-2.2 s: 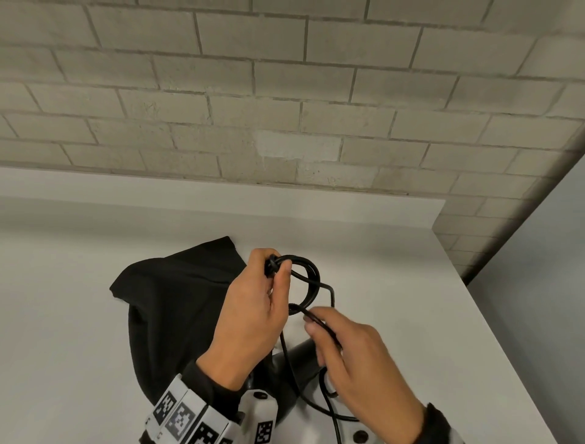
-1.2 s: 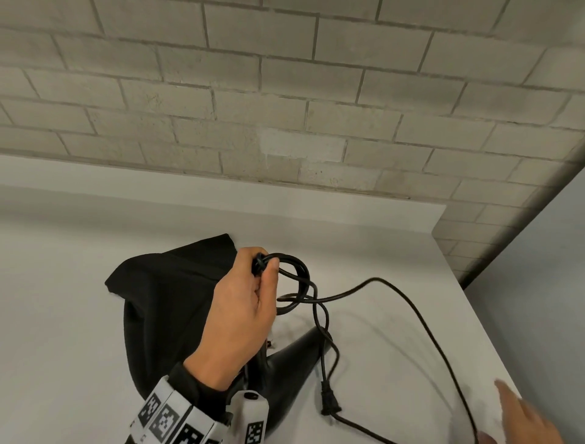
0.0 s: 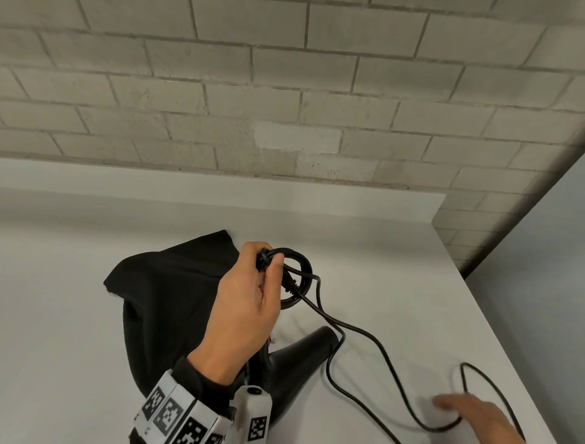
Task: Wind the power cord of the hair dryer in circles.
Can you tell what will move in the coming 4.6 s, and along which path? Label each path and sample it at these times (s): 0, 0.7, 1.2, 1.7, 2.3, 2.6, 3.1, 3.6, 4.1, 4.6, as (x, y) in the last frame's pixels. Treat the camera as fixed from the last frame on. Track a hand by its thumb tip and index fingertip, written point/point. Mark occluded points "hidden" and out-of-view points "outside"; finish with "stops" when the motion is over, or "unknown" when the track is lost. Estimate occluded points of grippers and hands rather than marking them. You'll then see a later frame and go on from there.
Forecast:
black power cord: (290, 277) (291, 275) (298, 280) (300, 280) (307, 291) (310, 299) (313, 303) (312, 295) (315, 297) (311, 280)
black hair dryer: (288, 371) (291, 362) (293, 369) (293, 369) (294, 372) (295, 374) (296, 377) (297, 376) (300, 376) (293, 392)
left hand: (283, 258)/(279, 256) (281, 259)/(279, 258) (288, 269)/(290, 268) (288, 269)/(288, 258) (305, 273)/(297, 258) (317, 286)/(305, 277) (307, 284)/(310, 277) (301, 282)/(306, 276) (306, 285)/(312, 271) (302, 278)/(302, 267)
right hand: (426, 433)/(427, 427) (378, 414)/(385, 424) (353, 332)/(352, 310) (316, 306)/(311, 290) (312, 256)/(305, 262) (297, 256)/(289, 261) (302, 261)/(298, 261) (306, 290)/(295, 267) (299, 305)/(296, 252) (297, 311)/(290, 288)

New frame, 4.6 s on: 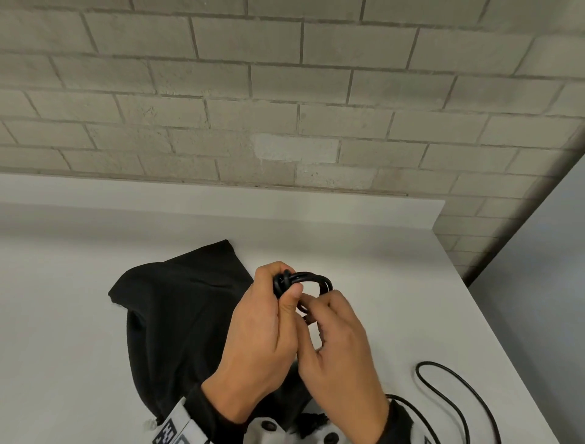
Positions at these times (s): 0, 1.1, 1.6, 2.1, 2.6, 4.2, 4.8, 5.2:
black power cord: (306, 287) (317, 312) (315, 304) (299, 290) (310, 295) (286, 284) (290, 290) (290, 289)
black hair dryer: (288, 398) (298, 389) (299, 390) (295, 380) (299, 384) (289, 377) (277, 380) (288, 380)
left hand: (297, 286)/(297, 275) (305, 284)/(303, 278) (300, 278)/(305, 268) (291, 276)/(287, 263) (298, 279)/(296, 266) (267, 268)/(271, 257) (275, 276)/(279, 263) (273, 271)/(277, 260)
right hand: (292, 318)/(286, 296) (358, 303)/(347, 343) (362, 327)/(344, 346) (391, 361)/(368, 376) (434, 420)/(425, 414) outside/(463, 429) (281, 396)/(291, 407) outside

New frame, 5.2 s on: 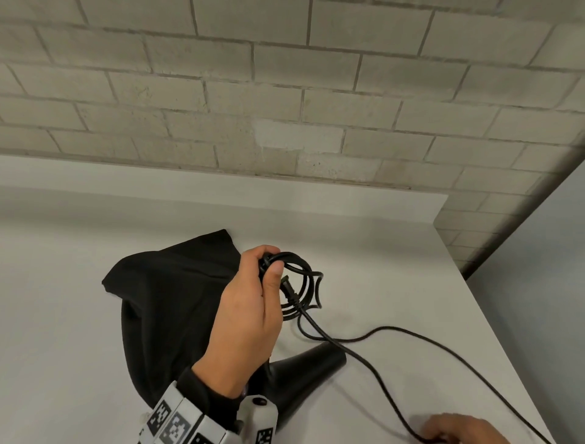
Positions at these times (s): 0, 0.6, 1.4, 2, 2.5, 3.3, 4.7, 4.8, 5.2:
black power cord: (292, 284) (300, 288) (309, 294) (305, 292) (312, 306) (318, 305) (319, 300) (315, 295) (311, 287)
black hair dryer: (292, 380) (289, 386) (299, 393) (295, 388) (295, 395) (300, 398) (304, 391) (305, 385) (293, 381)
left hand: (278, 266)/(281, 254) (290, 274)/(292, 259) (296, 280)/(297, 267) (300, 280)/(302, 273) (324, 293)/(312, 281) (321, 295)/(310, 261) (320, 291)/(320, 277) (316, 286)/(313, 274) (311, 288)/(316, 274)
right hand: outside (314, 354)/(300, 366) (341, 319)/(345, 280) (326, 299)/(316, 294) (305, 260)/(297, 268) (316, 264)/(309, 266) (307, 305)/(307, 277) (317, 300)/(333, 277) (298, 324)/(292, 305)

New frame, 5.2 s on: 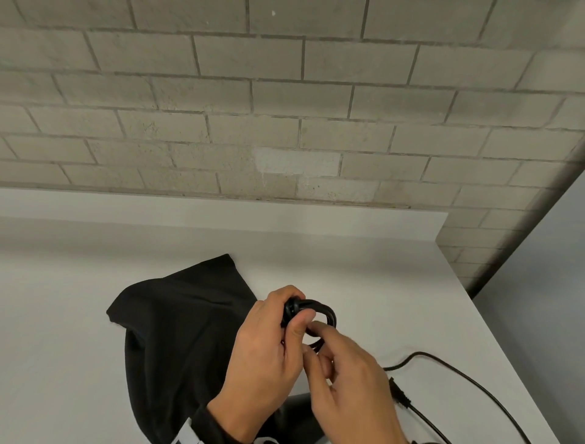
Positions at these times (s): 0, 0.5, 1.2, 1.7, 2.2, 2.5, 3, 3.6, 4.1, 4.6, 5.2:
black power cord: (312, 316) (307, 314) (306, 317) (283, 305) (302, 311) (306, 314) (306, 315) (292, 312) (304, 314) (290, 312) (313, 320)
black hair dryer: (294, 417) (298, 413) (299, 415) (296, 408) (304, 417) (306, 419) (299, 423) (301, 416) (294, 427) (301, 418) (309, 429)
left hand: (310, 318)/(315, 303) (301, 302)/(297, 289) (300, 300)/(296, 289) (276, 289)/(271, 280) (299, 298)/(293, 287) (304, 300)/(299, 288) (303, 301)/(299, 291) (278, 290)/(282, 288) (295, 297)/(297, 293) (279, 290)/(282, 285) (304, 299)/(307, 294)
right hand: (300, 354)/(294, 334) (314, 353)/(306, 340) (313, 409)/(319, 397) outside (450, 422)/outside (438, 384)/(452, 373) (303, 384)/(293, 377) unknown

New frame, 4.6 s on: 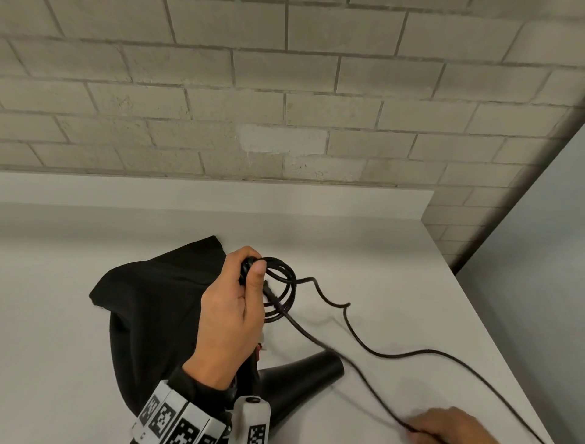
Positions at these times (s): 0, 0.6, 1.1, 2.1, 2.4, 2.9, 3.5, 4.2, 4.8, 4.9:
black power cord: (275, 287) (296, 293) (288, 289) (285, 291) (290, 296) (302, 308) (305, 311) (298, 305) (305, 309) (306, 310)
black hair dryer: (285, 386) (293, 396) (290, 390) (286, 389) (286, 394) (290, 403) (292, 407) (291, 401) stops
left hand: (262, 265)/(265, 260) (287, 273)/(290, 268) (278, 270)/(280, 265) (278, 273)/(281, 264) (281, 275)/(288, 263) (301, 292)/(302, 274) (308, 297)/(306, 282) (293, 291)/(296, 278) (298, 291)/(302, 269) (298, 290)/(305, 275)
right hand: (403, 437)/outside (322, 369)/(324, 328) (368, 395)/(359, 395) (310, 301)/(304, 288) (298, 282)/(289, 273) (297, 269)/(293, 270) (308, 270)/(300, 267) (300, 310)/(299, 302) (301, 311)/(300, 319) (302, 307)/(299, 317)

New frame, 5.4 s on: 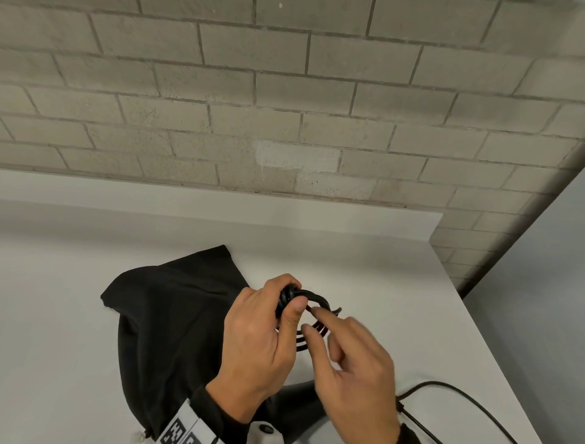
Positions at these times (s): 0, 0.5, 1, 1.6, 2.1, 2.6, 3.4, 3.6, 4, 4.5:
black power cord: (306, 313) (302, 304) (308, 308) (305, 309) (306, 308) (290, 296) (296, 301) (291, 299) (300, 302) (295, 302)
left hand: (300, 294)/(301, 287) (303, 294)/(297, 280) (305, 296)/(299, 283) (307, 293)/(300, 284) (305, 287)/(298, 280) (286, 281)/(286, 274) (292, 281)/(293, 278) (286, 277)/(286, 275) (296, 284)/(296, 279) (292, 284)/(292, 279)
right hand: (305, 333)/(306, 312) (311, 327)/(300, 344) (342, 380)/(338, 393) (393, 399)/(389, 389) outside (432, 364)/(456, 357) (396, 387)/(391, 383) (466, 435)/(452, 420) (393, 382)/(382, 373) (302, 390)/(314, 400)

